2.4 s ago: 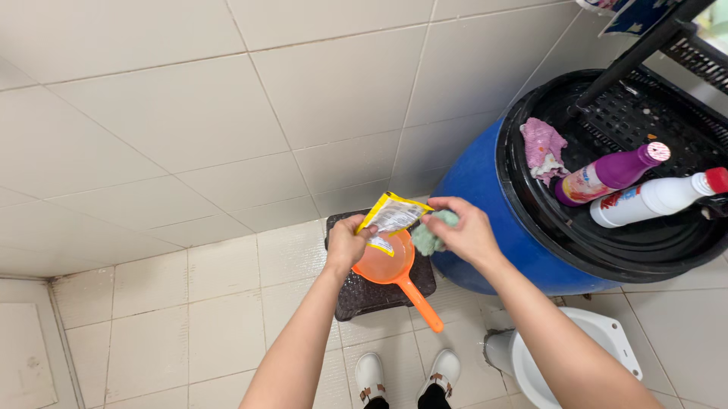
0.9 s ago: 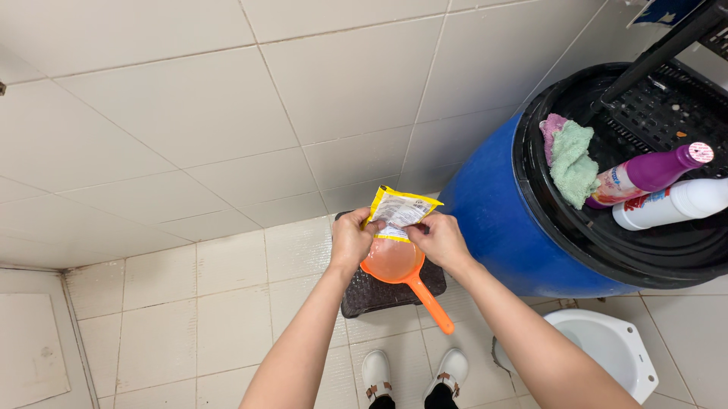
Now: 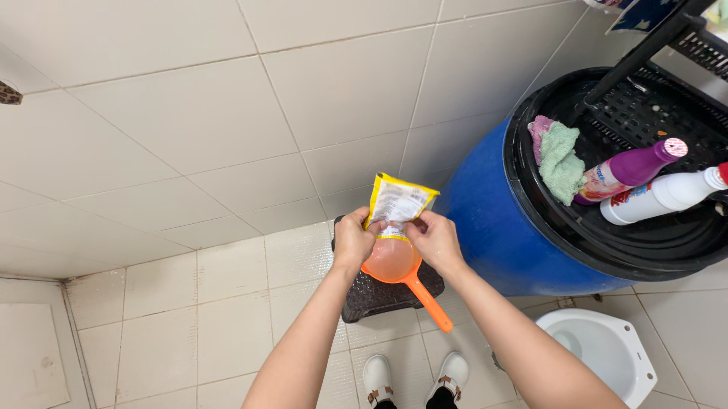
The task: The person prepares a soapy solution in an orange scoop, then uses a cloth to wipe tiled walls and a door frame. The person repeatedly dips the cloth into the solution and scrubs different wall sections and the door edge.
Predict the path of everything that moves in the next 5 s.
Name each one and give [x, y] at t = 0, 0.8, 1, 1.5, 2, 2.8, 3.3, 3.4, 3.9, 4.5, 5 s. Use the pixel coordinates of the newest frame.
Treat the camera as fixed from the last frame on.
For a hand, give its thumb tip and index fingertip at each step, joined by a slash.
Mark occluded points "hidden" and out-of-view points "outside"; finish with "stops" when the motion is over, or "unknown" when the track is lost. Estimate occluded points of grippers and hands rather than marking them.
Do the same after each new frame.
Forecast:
yellow Surf detergent packet: [399, 204] [430, 223] [490, 233] [706, 228] [672, 216] [670, 227] stops
green cloth with pink underside: [560, 162] [560, 162] [560, 162] [560, 162] [560, 162] [560, 162] [534, 153] [532, 149] [499, 120] [263, 276] [213, 274]
left hand: [383, 223]/[379, 215] [409, 208]/[416, 210] [473, 214]/[482, 220] [576, 221]/[573, 225] [566, 216]/[565, 216] [491, 231]/[491, 231] [438, 248]/[438, 247] [442, 249]/[442, 246] [427, 218]/[419, 209] [238, 253]/[256, 248] [194, 271]/[214, 252]
right hand: [407, 225]/[408, 219] [448, 254]/[449, 217] [514, 247]/[512, 228] outside [703, 223]/[706, 219] [544, 209]/[539, 170] [503, 181]/[515, 174] [506, 170]/[516, 154] [513, 126]/[515, 103] [286, 237]/[281, 220] [212, 241]/[213, 255]

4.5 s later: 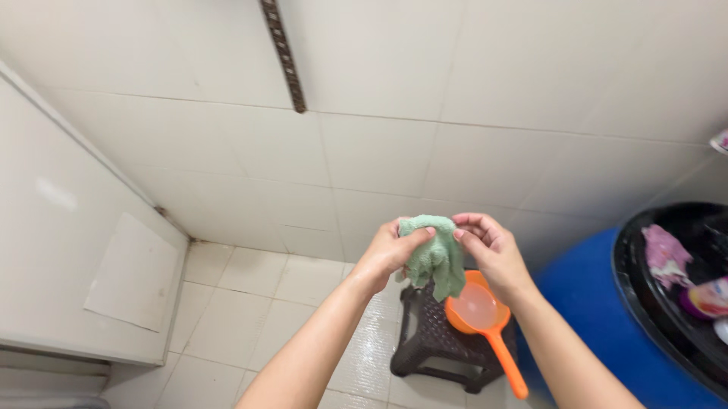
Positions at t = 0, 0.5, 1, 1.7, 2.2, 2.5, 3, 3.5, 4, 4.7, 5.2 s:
green cloth with pink underside: [433, 252] [404, 237] [495, 297] [489, 300] [484, 301] [476, 300] [490, 288] [512, 287] [519, 287] [532, 290] [526, 246]
left hand: [431, 229]/[431, 232] [405, 229]/[405, 224] [446, 287]/[438, 272] [446, 303]/[436, 294] [460, 306]/[454, 299] [461, 303]/[454, 297] [483, 310]/[474, 286] [509, 296]/[503, 288] [511, 275]/[508, 289] [541, 281]/[513, 271] [532, 254]/[522, 243]
right hand: [459, 233]/[453, 221] [408, 216]/[394, 226] [495, 295]/[499, 291] [478, 329]/[474, 328] [489, 293]/[490, 295] [487, 311]/[479, 305] [515, 291]/[498, 281] [523, 273]/[502, 285] [526, 272]/[512, 286] [538, 280]/[528, 282] [548, 244]/[527, 253]

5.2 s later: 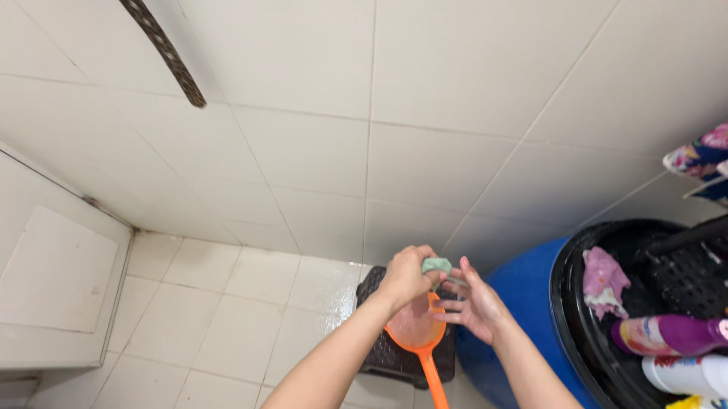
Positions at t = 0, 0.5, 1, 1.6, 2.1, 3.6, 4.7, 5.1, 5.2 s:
green cloth with pink underside: [436, 267] [388, 202] [319, 4] outside outside [410, 291] [402, 305] [419, 309] [419, 304]
left hand: [442, 276]/[434, 263] [341, 204]/[345, 198] [195, 164]/[206, 156] [235, 121]/[247, 116] [246, 111]/[255, 106] [359, 281]/[363, 275] [356, 311]/[360, 304] [351, 315]/[357, 308] [357, 315]/[363, 308]
right hand: [465, 263]/[448, 270] [390, 162]/[380, 184] [326, 42]/[312, 13] outside outside [415, 295]/[418, 287] [412, 294]/[417, 299] [424, 323]/[422, 315] [424, 312]/[425, 304]

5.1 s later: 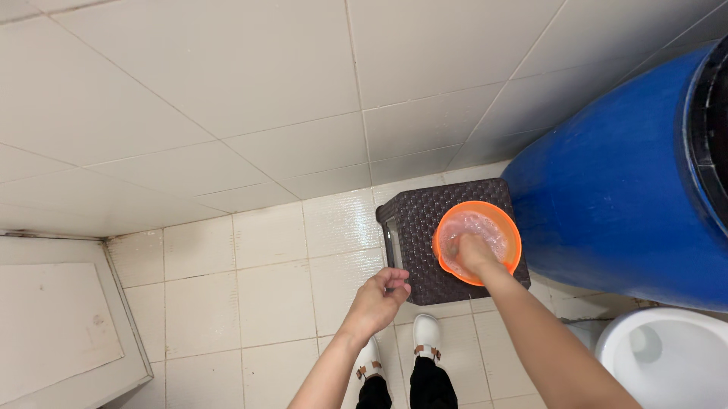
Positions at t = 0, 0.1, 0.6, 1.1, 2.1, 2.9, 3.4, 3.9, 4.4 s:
green cloth with pink underside: [454, 242] [457, 239] [507, 228] [490, 223] [498, 174] [10, 250] outside hidden outside
left hand: [405, 290]/[406, 277] [412, 287]/[412, 275] [488, 257]/[482, 245] [500, 214]/[475, 205] [489, 186]/[478, 181] outside outside outside outside
right hand: [465, 255]/[459, 247] [466, 246]/[462, 236] [524, 213]/[518, 210] [501, 207]/[484, 210] [524, 140]/[521, 116] [184, 182]/[233, 204] outside unknown

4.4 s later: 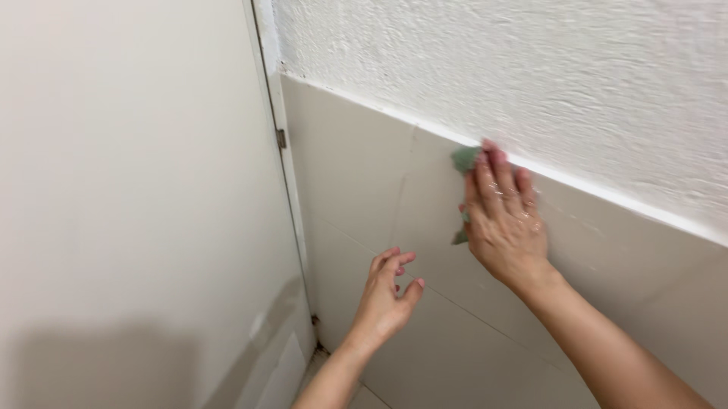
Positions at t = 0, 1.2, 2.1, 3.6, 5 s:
green cloth with pink underside: [470, 182] [353, 116] [377, 114] [483, 209] [328, 224]
left hand: [420, 282]/[413, 256] [345, 208]/[345, 191] [355, 218]/[358, 200] [371, 288]/[372, 270] [310, 271]/[314, 259]
right hand: [463, 209]/[474, 169] [375, 154]/[354, 110] [357, 151]/[351, 101] [512, 229]/[487, 199] [348, 239]/[331, 217]

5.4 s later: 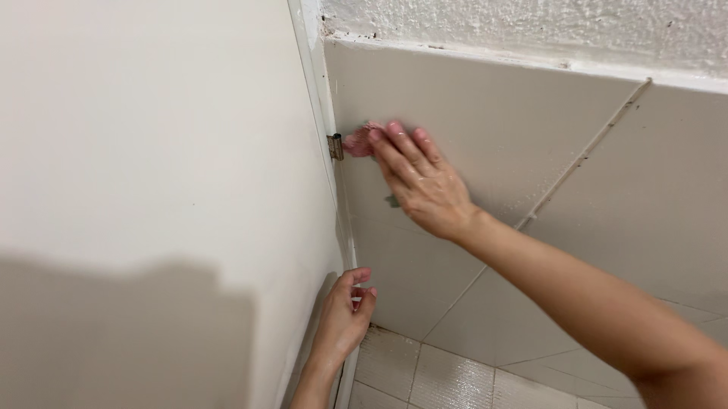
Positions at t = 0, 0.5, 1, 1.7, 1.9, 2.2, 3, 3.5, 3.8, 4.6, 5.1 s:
green cloth with pink underside: [369, 148] [436, 215] [534, 246] outside [683, 172] outside [575, 218] [528, 292] [428, 199] [432, 285] [370, 225]
left hand: [372, 290]/[367, 275] [400, 286]/[393, 268] [494, 282]/[488, 263] [569, 274]/[564, 256] [581, 276]/[575, 256] [557, 275]/[548, 255] [453, 331]/[439, 313] [422, 349]/[413, 332] [416, 342]/[407, 327] [395, 334]/[388, 321] [404, 334]/[397, 321]
right hand: [402, 195]/[385, 163] [467, 226]/[430, 216] [562, 263]/[537, 245] outside [654, 199]/[694, 166] outside [595, 236]/[569, 233] [535, 308]/[506, 296] [452, 234]/[435, 216] [449, 306]/[441, 293] [398, 254]/[383, 238]

